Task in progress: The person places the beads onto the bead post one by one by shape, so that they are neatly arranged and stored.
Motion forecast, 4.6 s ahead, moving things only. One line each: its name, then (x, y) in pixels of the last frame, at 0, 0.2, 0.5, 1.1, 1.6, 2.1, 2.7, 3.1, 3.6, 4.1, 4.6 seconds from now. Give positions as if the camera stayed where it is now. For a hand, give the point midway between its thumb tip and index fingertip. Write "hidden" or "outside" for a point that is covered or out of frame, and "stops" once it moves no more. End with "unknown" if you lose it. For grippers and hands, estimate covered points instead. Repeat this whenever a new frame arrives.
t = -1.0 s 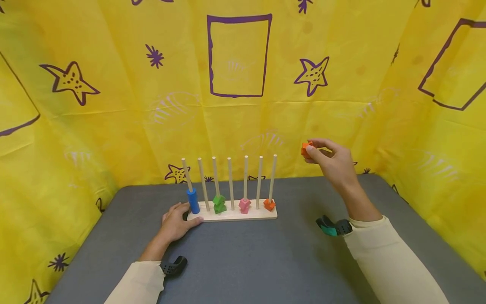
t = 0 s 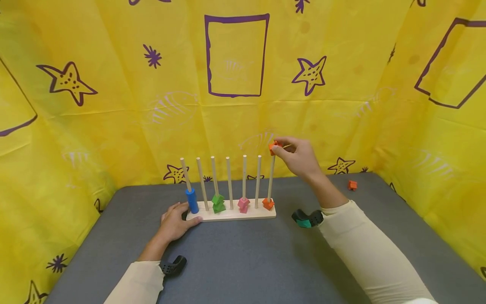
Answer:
orange star-shaped bead: (273, 148) (271, 153) (270, 163) (269, 184) (268, 195) stops
right hand: (271, 145) (269, 150) (267, 160) (264, 184) (264, 194) (265, 195) (291, 178) (323, 164) (349, 166) (349, 180) (347, 185)

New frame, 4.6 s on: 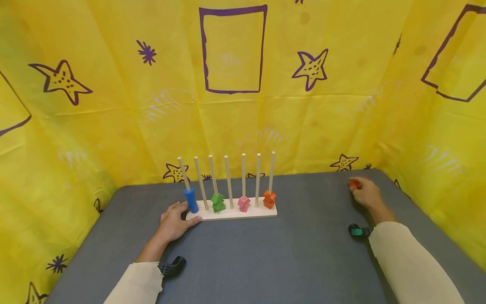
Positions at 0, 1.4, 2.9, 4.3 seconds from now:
orange star-shaped bead: (354, 184) (348, 166) (280, 144) hidden
right hand: (350, 183) (345, 164) (276, 144) unknown

